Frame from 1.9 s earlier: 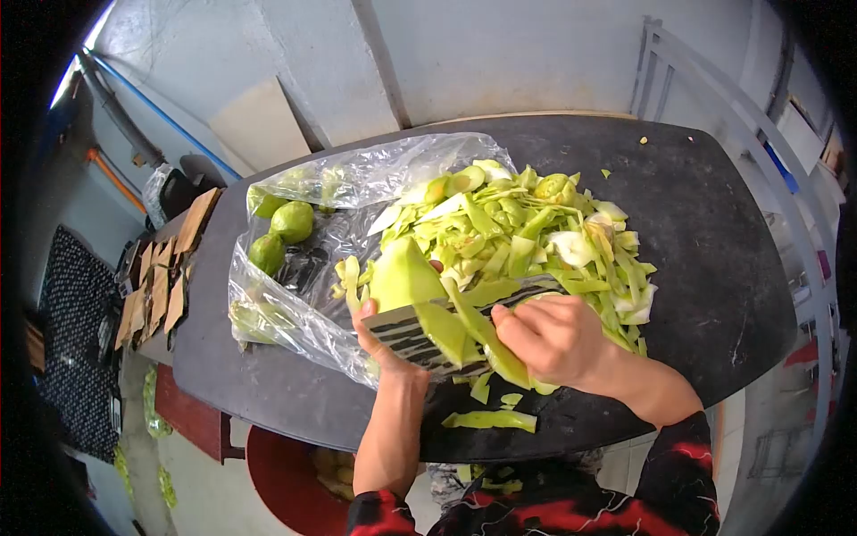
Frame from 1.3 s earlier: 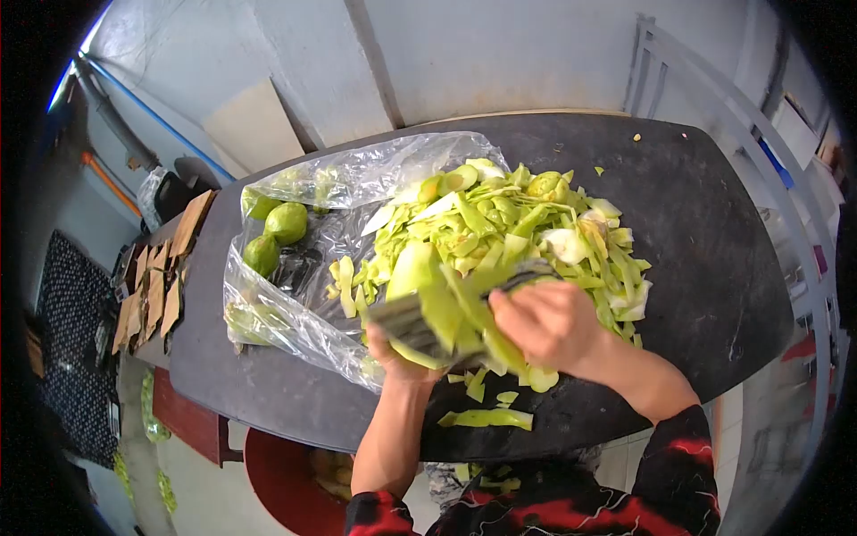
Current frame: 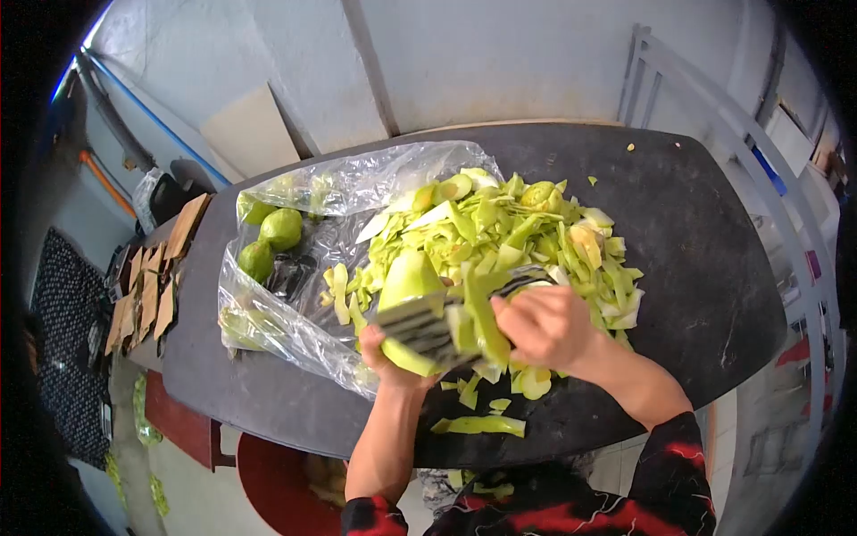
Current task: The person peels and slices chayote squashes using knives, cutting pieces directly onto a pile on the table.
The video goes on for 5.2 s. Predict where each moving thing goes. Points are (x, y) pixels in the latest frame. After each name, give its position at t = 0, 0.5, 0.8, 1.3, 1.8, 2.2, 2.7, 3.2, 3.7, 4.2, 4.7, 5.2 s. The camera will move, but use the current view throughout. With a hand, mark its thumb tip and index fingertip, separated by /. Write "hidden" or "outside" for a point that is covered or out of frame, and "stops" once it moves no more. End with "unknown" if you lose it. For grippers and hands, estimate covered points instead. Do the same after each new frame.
cleaver with striped blade and wooden handle: (458, 320) (465, 296) (460, 302) (473, 280) (451, 325) (474, 284) (478, 283) (480, 285) (454, 328) (475, 296) (486, 270) (449, 336)
left hand: (369, 331)/(420, 273) (366, 320)/(412, 265) (372, 327)/(421, 270) (344, 294)/(389, 257) (353, 298)/(404, 263) (354, 308)/(405, 265) (372, 311)/(417, 267) (350, 298)/(398, 262) (365, 305)/(413, 272) (356, 312)/(396, 267) (346, 308)/(396, 263) (349, 298)/(401, 264)
right hand: (501, 313)/(506, 308) (506, 291)/(512, 295) (510, 297)/(518, 303) (515, 288)/(521, 289) (492, 315)/(494, 316) (506, 288)/(508, 288) (513, 289)/(512, 287) (513, 292)/(519, 292) (495, 327)/(492, 319) (507, 304)/(499, 289) (521, 282)/(524, 283) (487, 331)/(488, 324)

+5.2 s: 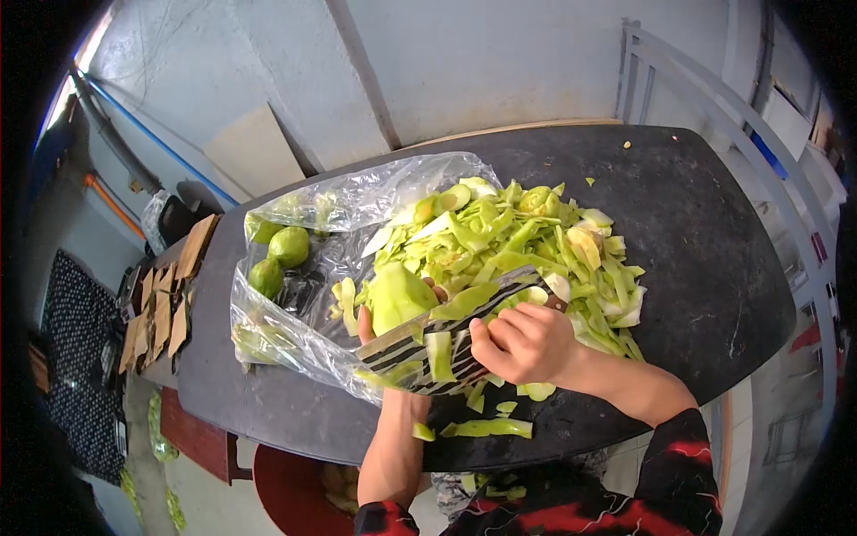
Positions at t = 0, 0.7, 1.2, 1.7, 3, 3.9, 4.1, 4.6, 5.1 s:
cleaver with striped blade and wooden handle: (449, 342) (468, 303) (482, 274) (450, 345) (459, 311) (478, 273) (496, 255) (496, 279) (505, 269)
peeled chayote: (403, 308) (404, 322) (403, 317) (394, 312) (400, 323) (390, 316) (389, 311) (371, 310) (375, 329)
left hand: (354, 310)/(402, 275) (358, 319)/(400, 275) (349, 314)/(396, 274) (347, 309)/(401, 274) (350, 316)/(397, 266) (355, 305)/(400, 273) (349, 304)/(386, 275) (362, 292)/(340, 280) (469, 322)/(492, 276)
right hand: (485, 335)/(486, 329) (501, 309)/(502, 306) (514, 288)/(517, 281) (482, 338)/(482, 333) (495, 314)/(495, 309) (515, 293)/(522, 286) (521, 276)/(538, 276) (531, 306)/(528, 286) (534, 287)/(537, 287)

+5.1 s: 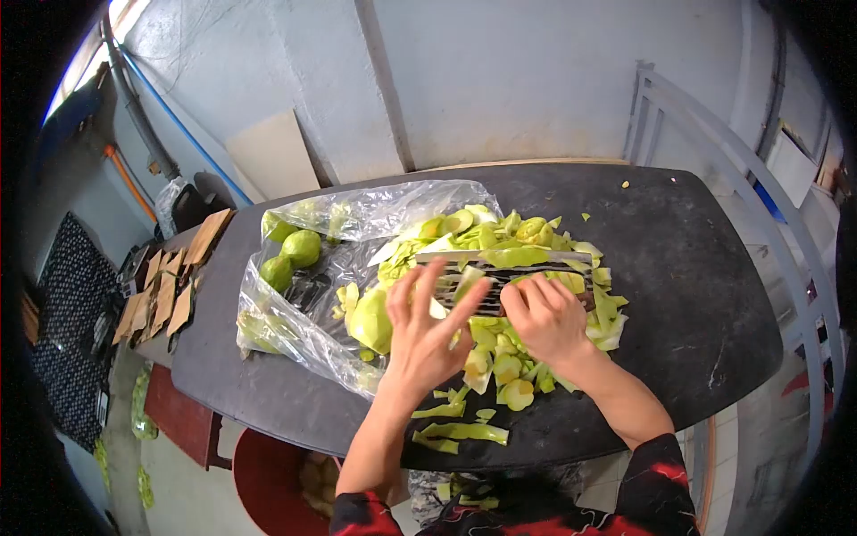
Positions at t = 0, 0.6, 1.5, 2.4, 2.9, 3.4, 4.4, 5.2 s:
cleaver with striped blade and wooden handle: (493, 281) (498, 284) (496, 288) (446, 293) (436, 302) (434, 324) (441, 318) (466, 287)
peeled chayote: (372, 319) (372, 319) (372, 319) (405, 277) (412, 293) (393, 308) (405, 315) (421, 308)
left hand: (457, 325)/(479, 284) (393, 301)/(410, 243) (373, 285)/(373, 248) (381, 249)/(403, 242) (390, 265)/(418, 258) (378, 274)/(391, 265) (389, 276)/(398, 272) (422, 324)/(430, 271)
right hand: (517, 299)/(519, 299) (517, 297)/(521, 301) (518, 308)/(527, 297) (467, 323)/(476, 319) (458, 331)/(461, 320) (454, 352)/(456, 340) (449, 343)/(459, 339) (466, 339)/(468, 299)

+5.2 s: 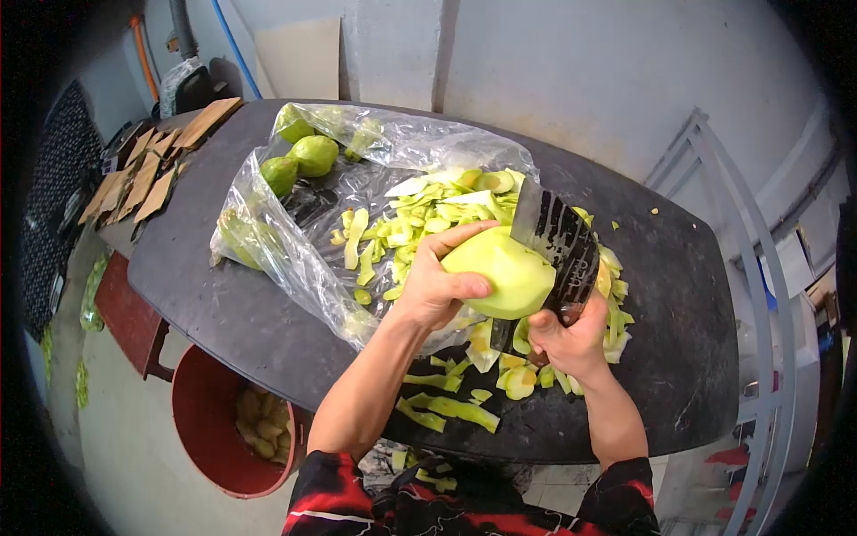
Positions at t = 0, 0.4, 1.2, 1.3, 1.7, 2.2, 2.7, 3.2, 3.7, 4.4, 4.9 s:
cleaver with striped blade and wooden handle: (542, 261) (541, 258) (542, 262) (543, 262) (535, 260) (496, 294) (489, 309) (515, 282) (527, 271) (510, 275) (507, 281)
peeled chayote: (499, 272) (503, 281) (515, 280) (515, 276) (512, 274) (501, 262) (497, 264) (450, 230) (434, 224) (436, 231) (425, 234)
peeled chayote half: hidden hidden hidden hidden hidden hidden hidden (534, 234) (525, 223) (503, 204) (503, 204)
left hand: (485, 289)/(495, 228) (502, 295)/(502, 235) (512, 310)/(515, 245) (517, 311)/(516, 246) (517, 299)/(514, 239) (473, 265)/(493, 225) (473, 250)/(500, 243) (373, 218)/(443, 193) (357, 211)/(418, 184) (391, 223)/(424, 203) (378, 212)/(426, 193)
right hand: (533, 321)/(532, 274) (505, 329)/(523, 273) (512, 336)/(521, 284) (506, 330)/(520, 281) (503, 327)/(524, 276) (500, 315)/(508, 295) (506, 303)/(499, 301) (551, 255)/(529, 267) (548, 244)/(547, 257) (527, 284)/(526, 299) (527, 287)/(529, 304)

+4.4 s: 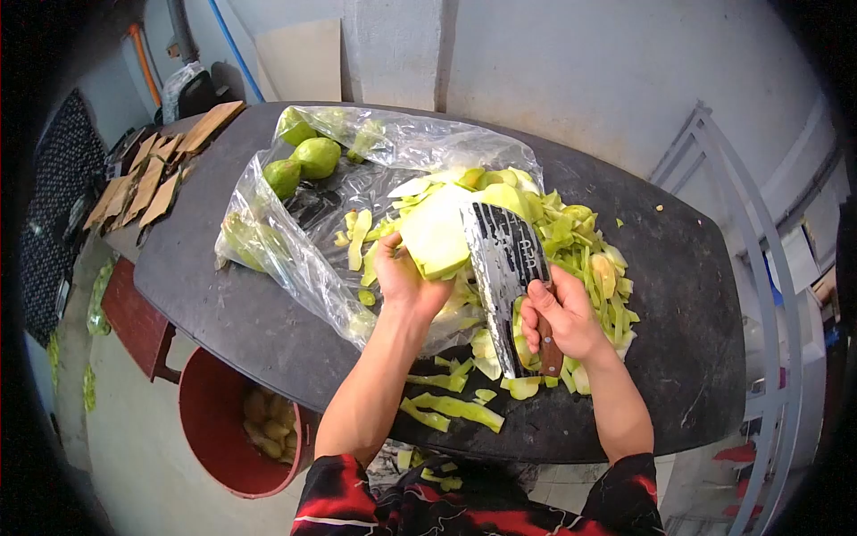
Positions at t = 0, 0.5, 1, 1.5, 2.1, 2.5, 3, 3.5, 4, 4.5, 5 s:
cleaver with striped blade and wooden handle: (512, 275) (509, 280) (505, 284) (512, 272) (518, 269) (515, 271) (512, 279) (548, 270) (448, 314) (445, 306) (454, 291)
peeled chayote: (438, 232) (427, 236) (421, 236) (456, 256) (470, 259) (468, 262) (465, 263) (450, 251) (403, 236) (420, 244) (457, 256)
left hand: (393, 224)/(426, 203) (379, 214)/(427, 193) (373, 219)/(423, 188) (416, 241)/(461, 222) (435, 239)/(476, 222) (434, 238)/(473, 224) (439, 215)/(480, 218) (417, 208)/(467, 206) (347, 236)/(373, 193) (368, 245)/(392, 202) (416, 253)/(424, 208)
right hand: (529, 284)/(528, 299) (529, 286)/(532, 303) (523, 293)/(528, 308) (527, 285)/(528, 298) (530, 283)/(527, 295) (523, 284)/(526, 299) (527, 280)/(524, 284) (567, 269)/(568, 273) (485, 347)/(484, 334) (479, 340)/(483, 328) (482, 330)/(487, 315)

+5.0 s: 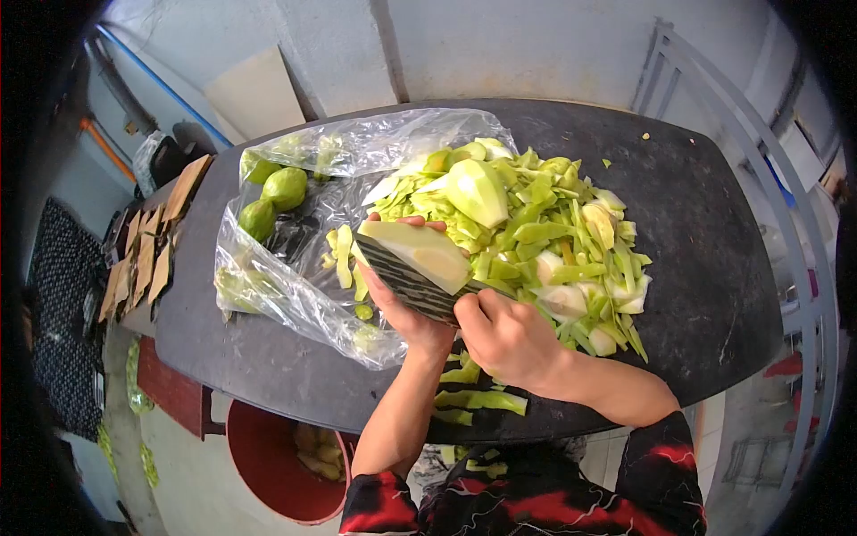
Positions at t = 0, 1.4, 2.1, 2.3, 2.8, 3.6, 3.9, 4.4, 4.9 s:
cleaver with striped blade and wooden handle: (428, 292) (473, 267) (476, 275) (475, 275) (476, 266) (500, 224) (528, 198) (586, 173) (641, 163)
peeled chayote: (418, 257) (370, 252) (369, 256) (376, 258) (420, 263) (379, 244) (373, 253) (274, 441) hidden
pale chayote core wedge: hidden hidden hidden hidden hidden (473, 226) (513, 201) (588, 227) (588, 227)
left hand: (371, 269)/(374, 217) (324, 256)/(352, 194) (321, 260)/(349, 192) (332, 261)/(360, 194) (381, 259)/(407, 191) (339, 234)/(368, 207) (333, 238)/(374, 211) (257, 426)/(257, 424) (260, 417)/(249, 410)
right hand: (468, 324)/(468, 308) (491, 272)/(499, 272) (499, 280)/(505, 282) (497, 282)/(502, 281) (487, 279)/(497, 282) (499, 231)/(507, 232) (530, 215)/(542, 220) (586, 182)/(606, 195) (642, 172)/(654, 189)

